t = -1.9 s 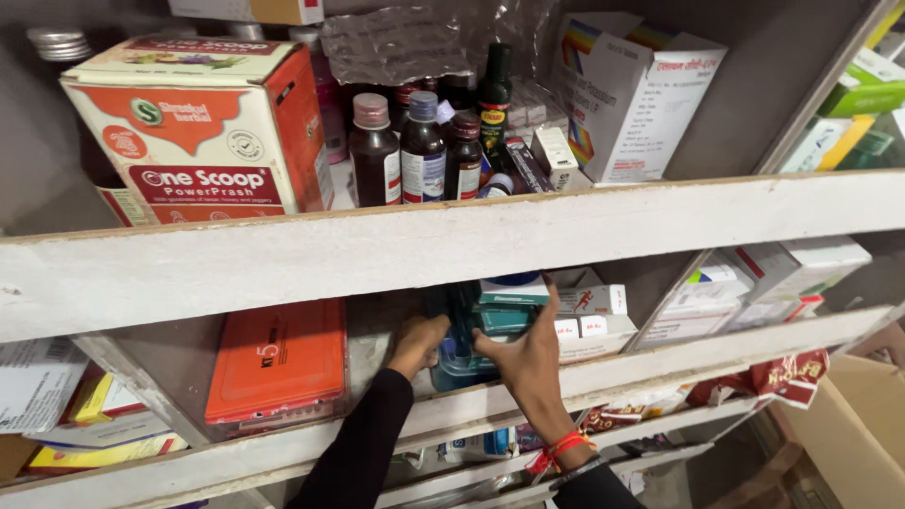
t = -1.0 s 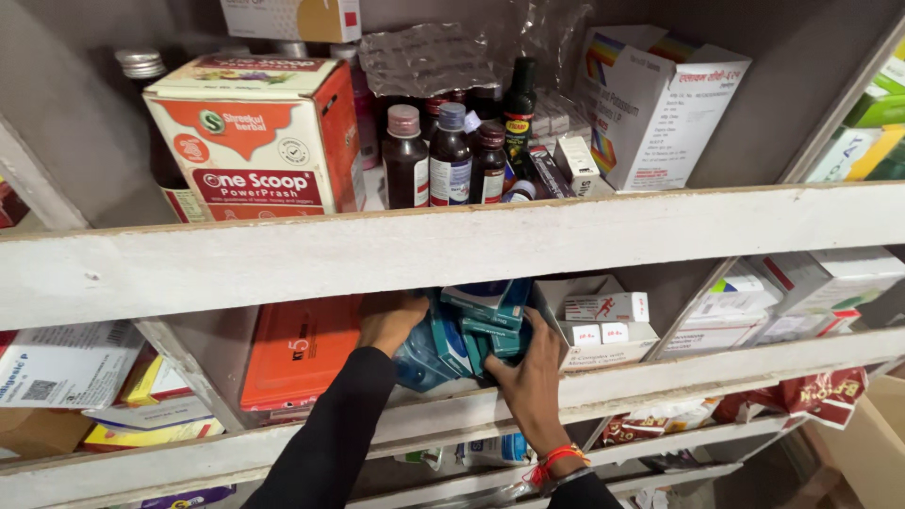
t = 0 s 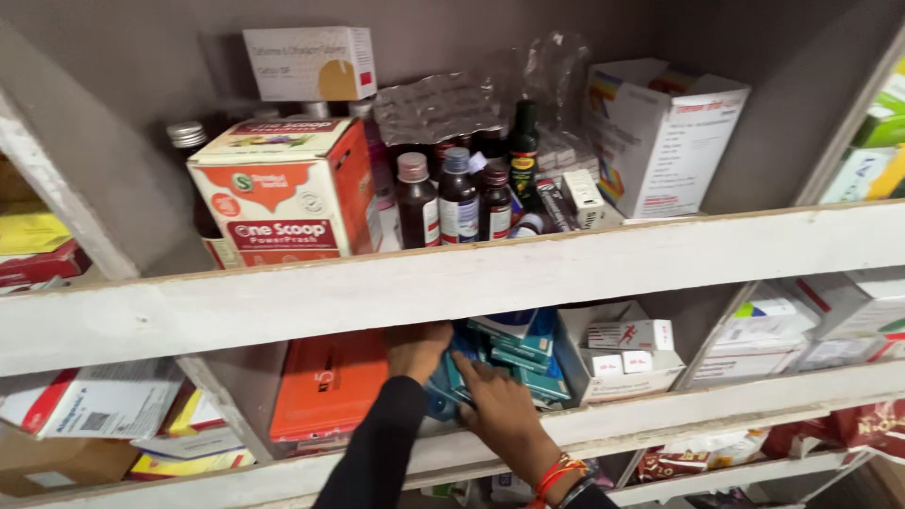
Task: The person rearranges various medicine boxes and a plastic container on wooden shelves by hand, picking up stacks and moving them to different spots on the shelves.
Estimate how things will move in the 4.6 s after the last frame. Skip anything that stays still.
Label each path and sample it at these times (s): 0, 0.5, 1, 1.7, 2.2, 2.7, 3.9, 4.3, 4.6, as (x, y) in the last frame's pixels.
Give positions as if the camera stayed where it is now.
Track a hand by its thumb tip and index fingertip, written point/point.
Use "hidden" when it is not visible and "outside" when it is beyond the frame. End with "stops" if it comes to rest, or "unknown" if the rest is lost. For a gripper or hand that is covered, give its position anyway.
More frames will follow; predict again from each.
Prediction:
blue translucent plastic container: (444, 390) (450, 410) (450, 413) (443, 416) (437, 390) stops
stack of teal medicine boxes: (518, 336) (518, 336) (518, 336) (518, 336) (518, 336) (539, 342) (425, 344) (426, 337) (434, 339)
left hand: (446, 320)/(435, 302) (441, 331)/(419, 314) (432, 391)/(428, 372) (445, 387)/(419, 347) (413, 360)/(406, 338) (533, 308)/(514, 324) (415, 317)/(385, 303) (411, 300)/(391, 287) (419, 303)/(404, 290)
right hand: (465, 411)/(462, 352) (467, 405)/(460, 355) (475, 392)/(474, 357) (450, 386)/(448, 362) (437, 361)/(436, 333) (544, 322)/(552, 325) (422, 366)/(434, 323) (416, 360)/(443, 306) (424, 361)/(446, 325)

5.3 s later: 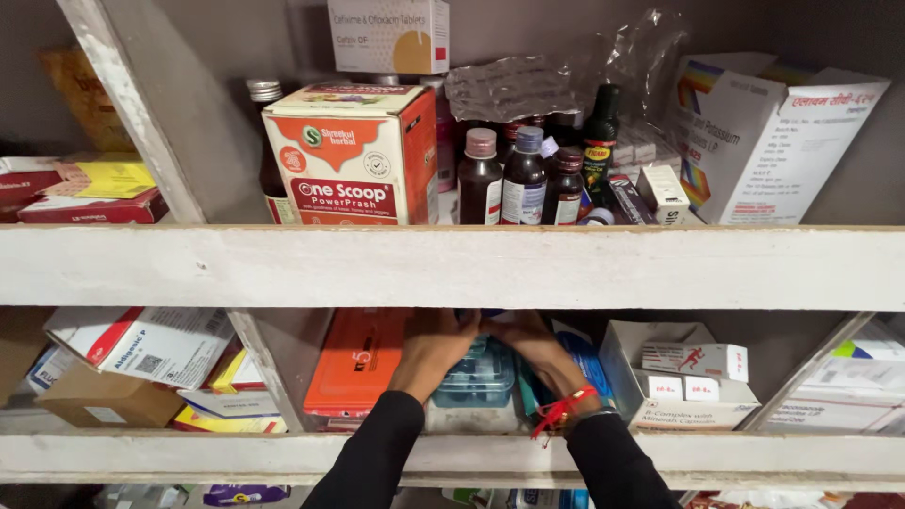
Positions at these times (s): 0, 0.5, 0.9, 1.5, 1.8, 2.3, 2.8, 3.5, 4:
stack of teal and blue medicine boxes: (583, 362) (583, 362) (583, 362) (583, 362) (583, 362) (583, 362) (583, 362) (583, 362) (564, 388)
left hand: (479, 311)/(457, 295) (484, 314)/(454, 283) (453, 357)/(470, 299) (490, 328)/(457, 296) (509, 364)/(499, 307) (499, 358)/(497, 337) (504, 363)/(497, 341) (504, 363)/(492, 334) (511, 358)/(495, 320)
right hand: (492, 326)/(493, 299) (537, 300)/(538, 289) (506, 326)/(507, 303) (518, 326)/(518, 311) (519, 390)/(538, 359) (544, 362)/(574, 358) (577, 312)/(576, 313) (546, 350)/(568, 337) (524, 418)/(578, 351)

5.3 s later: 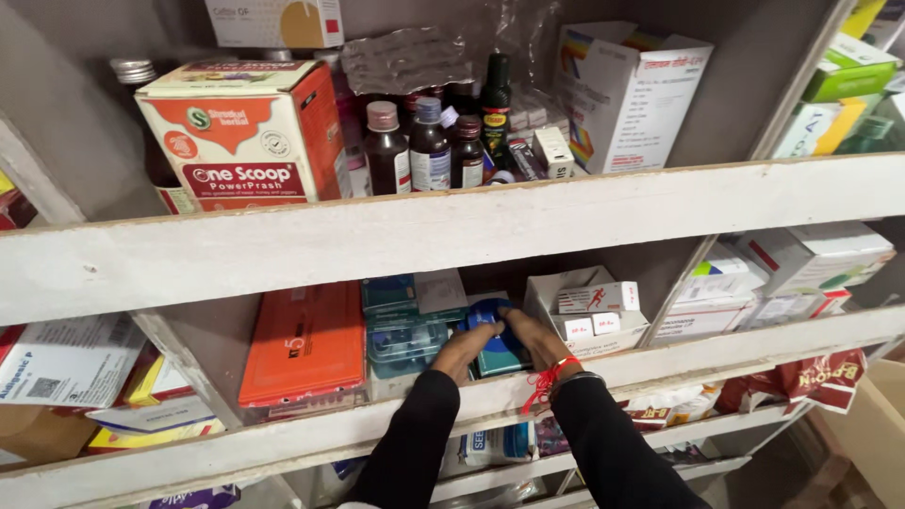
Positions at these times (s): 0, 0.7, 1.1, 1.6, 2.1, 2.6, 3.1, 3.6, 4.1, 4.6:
stack of teal and blue medicine boxes: (492, 336) (491, 313) (474, 290) (422, 292) (422, 301) (401, 288) (419, 297) (426, 292) stops
left hand: (501, 322)/(482, 333) (486, 310)/(482, 316) (472, 265)/(464, 254) (418, 312)/(380, 265) (407, 273)/(387, 255) (349, 277)/(343, 272) (378, 269)/(354, 249) (395, 259)/(378, 237) (401, 317)/(379, 270) (398, 311)/(369, 267)
right hand: (501, 308)/(507, 321) (498, 296)/(523, 294) (507, 254)/(491, 254) (451, 259)/(448, 258) (435, 262)/(437, 244) (380, 252)/(379, 235) (419, 263)/(436, 234) (445, 253)/(448, 250) (433, 326)/(455, 326) (423, 302)/(450, 258)

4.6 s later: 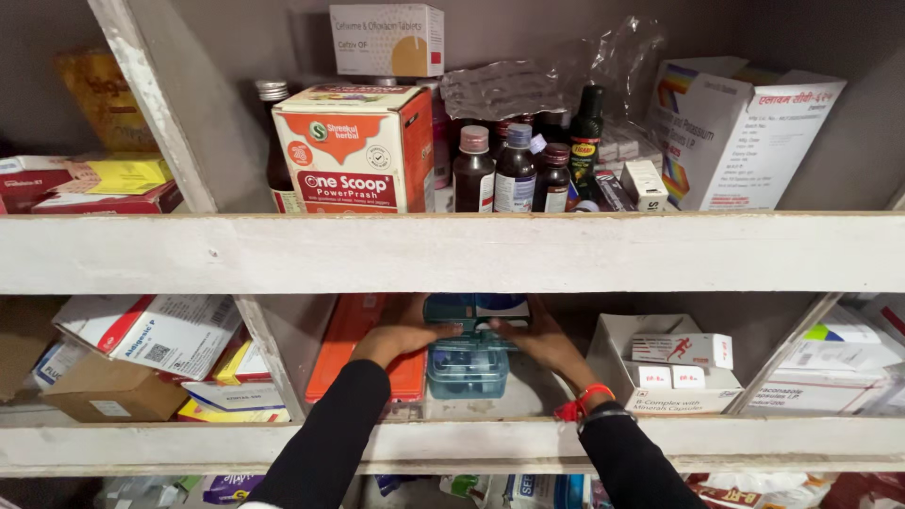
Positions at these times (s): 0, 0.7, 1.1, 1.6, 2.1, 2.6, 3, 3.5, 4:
left hand: (465, 334)/(441, 287) (432, 323)/(403, 345) (264, 385)/(292, 364) unknown
right hand: (491, 328)/(522, 288) (491, 327)/(515, 281) (359, 364)/(367, 329) unknown

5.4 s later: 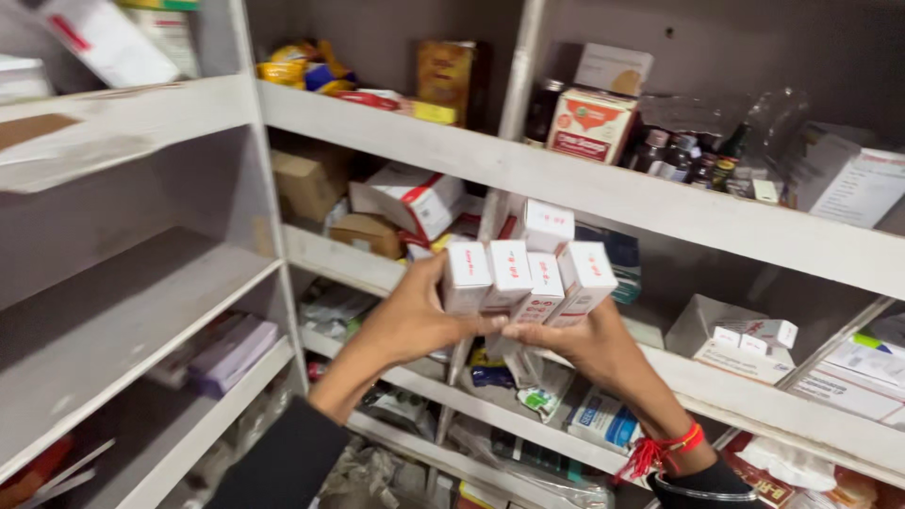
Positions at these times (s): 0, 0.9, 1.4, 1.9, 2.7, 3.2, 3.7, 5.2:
bunch of white and red medicine boxes: (529, 274) (540, 245) (550, 248) (549, 244) (550, 243) (548, 235) stops
left hand: (498, 322)/(497, 261) (528, 235)/(522, 244) (529, 228)/(511, 229) (522, 255)/(519, 239) (526, 252)/(521, 244) (536, 246)/(528, 227) (539, 227)/(526, 224) (568, 245)/(551, 255)
right hand: (513, 332)/(519, 283) (552, 237)/(551, 251) (563, 240)/(560, 259) (580, 242)/(577, 243) (564, 260)/(582, 245) (568, 246)/(558, 252) (587, 235)/(577, 238) (603, 229)/(594, 231)

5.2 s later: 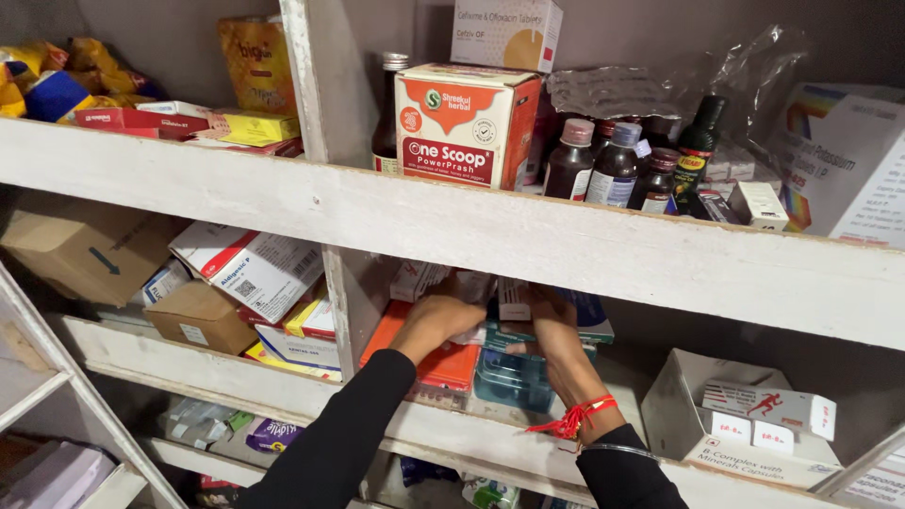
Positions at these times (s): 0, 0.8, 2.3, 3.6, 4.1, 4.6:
left hand: (484, 310)/(466, 325) (462, 261)/(448, 250) (450, 265)/(442, 262) (454, 311)/(454, 297) (431, 294)/(421, 266) (421, 289)/(416, 278)
right hand: (528, 287)/(520, 286) (530, 293)/(525, 291) (539, 295)/(536, 290) (540, 294)/(535, 288) (515, 292)/(500, 290) (517, 308)/(503, 299)

